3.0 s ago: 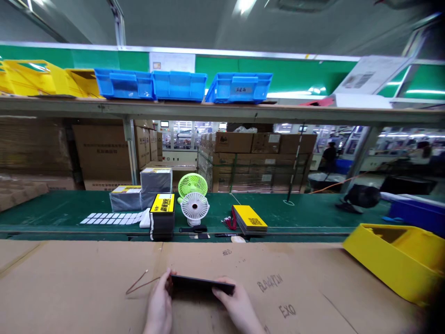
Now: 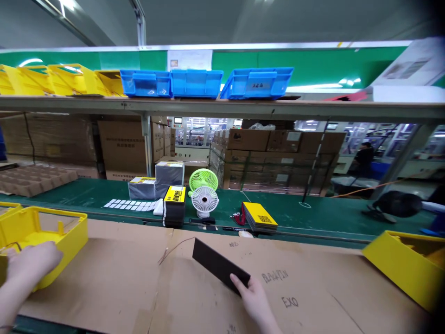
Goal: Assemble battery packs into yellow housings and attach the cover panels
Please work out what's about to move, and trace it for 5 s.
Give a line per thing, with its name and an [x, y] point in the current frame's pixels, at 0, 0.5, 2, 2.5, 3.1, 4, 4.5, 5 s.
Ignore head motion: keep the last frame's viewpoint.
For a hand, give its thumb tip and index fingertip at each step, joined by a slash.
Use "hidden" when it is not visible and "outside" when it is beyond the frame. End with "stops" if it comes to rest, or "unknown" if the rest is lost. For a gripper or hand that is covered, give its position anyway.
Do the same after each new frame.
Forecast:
yellow QR-code panel with black back and wire: [220, 265] [245, 238] [206, 250] [205, 254] [205, 256] [210, 235] [211, 253] [211, 255]
yellow plastic housing: [43, 243] [172, 289] [217, 303] [217, 303] [217, 304] [209, 266] [212, 273] [213, 274]
left hand: [64, 250]/[64, 256] [160, 258]/[159, 234] [182, 247]/[192, 239] [179, 258]/[192, 239] [177, 247]/[183, 246] [173, 248]/[187, 245] [193, 232]/[192, 230] [192, 231]/[191, 229]
right hand: [231, 271]/[228, 267] [256, 251]/[254, 242] [215, 249]/[200, 230] [210, 246]/[213, 249] [204, 275]/[202, 278] [241, 255]/[239, 258] [231, 236]/[229, 231] [231, 236]/[229, 233]

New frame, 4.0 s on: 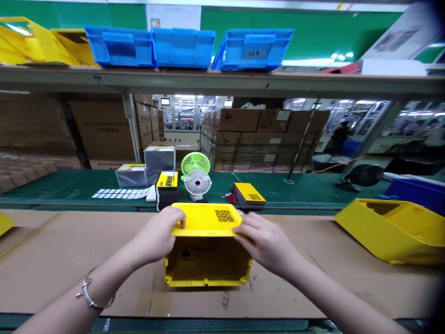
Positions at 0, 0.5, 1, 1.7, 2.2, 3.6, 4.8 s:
yellow QR-code panel with black back and wire: [207, 217] [208, 233] stops
yellow cover label with black lettering: [168, 179] [168, 179] [168, 179] [169, 178] [165, 181] [221, 285] [222, 287]
left hand: [170, 233]/[183, 228] [189, 215]/[188, 213] [187, 214]/[187, 213] [175, 193]/[171, 182] [159, 189]/[163, 186] [209, 256]/[244, 263] [205, 256]/[243, 265]
right hand: [239, 233]/[236, 235] [227, 215]/[224, 211] [227, 216]/[224, 213] [224, 214]/[222, 211] [223, 217]/[223, 212] [233, 237]/[228, 233] [247, 256]/[244, 261]

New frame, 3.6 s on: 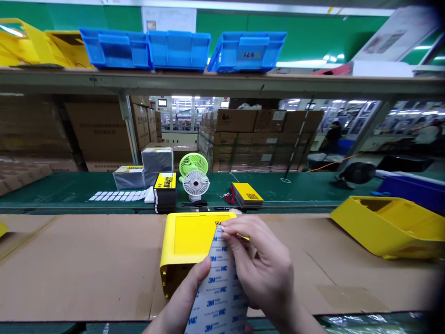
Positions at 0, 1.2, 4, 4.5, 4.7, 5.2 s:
yellow cover label with black lettering: [220, 286] [220, 284] [163, 241] [211, 234] [222, 235] [205, 229]
left hand: [208, 257]/[242, 263] [203, 257]/[242, 264] [133, 216]/[166, 196] [192, 253]/[173, 203] [208, 274]/[204, 212] [203, 260]/[202, 219]
right hand: [231, 238]/[226, 234] [245, 256]/[242, 260] [314, 260]/[320, 254] [244, 264]/[238, 237] [250, 241]/[238, 230] [240, 246]/[237, 223]

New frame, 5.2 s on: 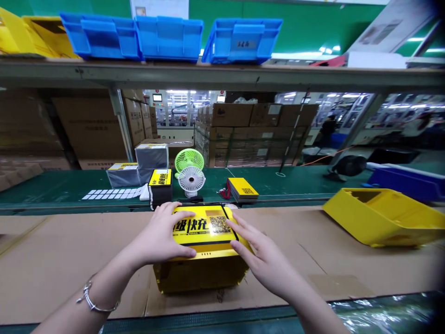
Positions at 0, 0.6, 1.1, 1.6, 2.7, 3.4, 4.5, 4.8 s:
yellow QR-code panel with black back and wire: [217, 225] [217, 225] [217, 225] hidden [219, 223] [261, 203] hidden hidden
yellow plastic housing: [202, 252] [202, 252] [202, 252] [202, 252] [202, 248] [282, 224] [346, 214] [346, 214]
left hand: [196, 256]/[195, 215] [205, 260]/[201, 218] [178, 244]/[175, 212] [203, 247]/[198, 212] [163, 266]/[159, 238] [213, 248]/[217, 245] [215, 265]/[219, 257] [216, 268]/[218, 258]
right hand: [233, 240]/[230, 218] [239, 243]/[233, 226] [231, 228]/[225, 203] [206, 240]/[202, 212] [240, 265]/[233, 263] [259, 249]/[249, 233] [267, 200]/[272, 193] [237, 195]/[239, 189]

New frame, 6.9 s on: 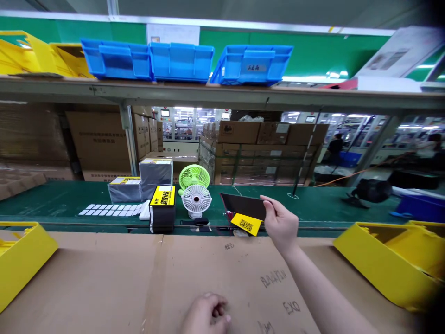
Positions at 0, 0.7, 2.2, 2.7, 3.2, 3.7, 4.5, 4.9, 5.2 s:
yellow QR-code panel with black back and wire: [245, 206] outside [177, 309] [186, 323] [240, 292] [278, 270] [213, 259] [207, 259] [207, 268]
yellow plastic housing: [21, 259] [21, 259] [21, 259] [21, 259] [21, 259] outside [199, 333] outside outside
left hand: [228, 320]/[229, 304] [195, 287]/[218, 291] [160, 265]/[187, 264] [161, 276]/[177, 272] [92, 264]/[76, 243] [87, 256]/[76, 248] [171, 252]/[173, 236] [178, 251]/[181, 241] [182, 257]/[186, 250]
right hand: [266, 206]/[263, 198] [200, 282]/[198, 261] unknown

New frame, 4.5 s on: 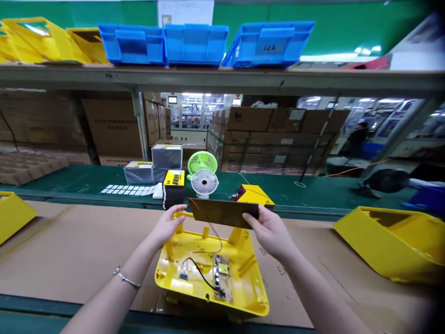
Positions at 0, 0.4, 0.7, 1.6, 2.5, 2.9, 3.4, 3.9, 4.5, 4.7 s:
yellow QR-code panel with black back and wire: [223, 213] [218, 217] [217, 221] [211, 235] [218, 236] [220, 222] [220, 233] [221, 235] stops
yellow plastic housing: [210, 267] [220, 272] [226, 275] [232, 284] [239, 292] [225, 250] [227, 251] [229, 247] stops
left hand: [186, 218]/[187, 206] [192, 217]/[194, 210] [196, 221]/[199, 216] [193, 224]/[195, 230] [187, 230]/[193, 230] [181, 238]/[199, 234] [203, 215]/[199, 211] [200, 212]/[198, 214] [187, 192]/[182, 182] [180, 197]/[176, 182]
right hand: [243, 212]/[239, 207] [238, 220]/[235, 219] [234, 220]/[232, 195] [204, 234]/[215, 237] [244, 231]/[243, 233] [255, 244]/[250, 245] [239, 220]/[239, 212] [240, 219]/[238, 214] [241, 212]/[238, 215] [238, 216]/[236, 215]

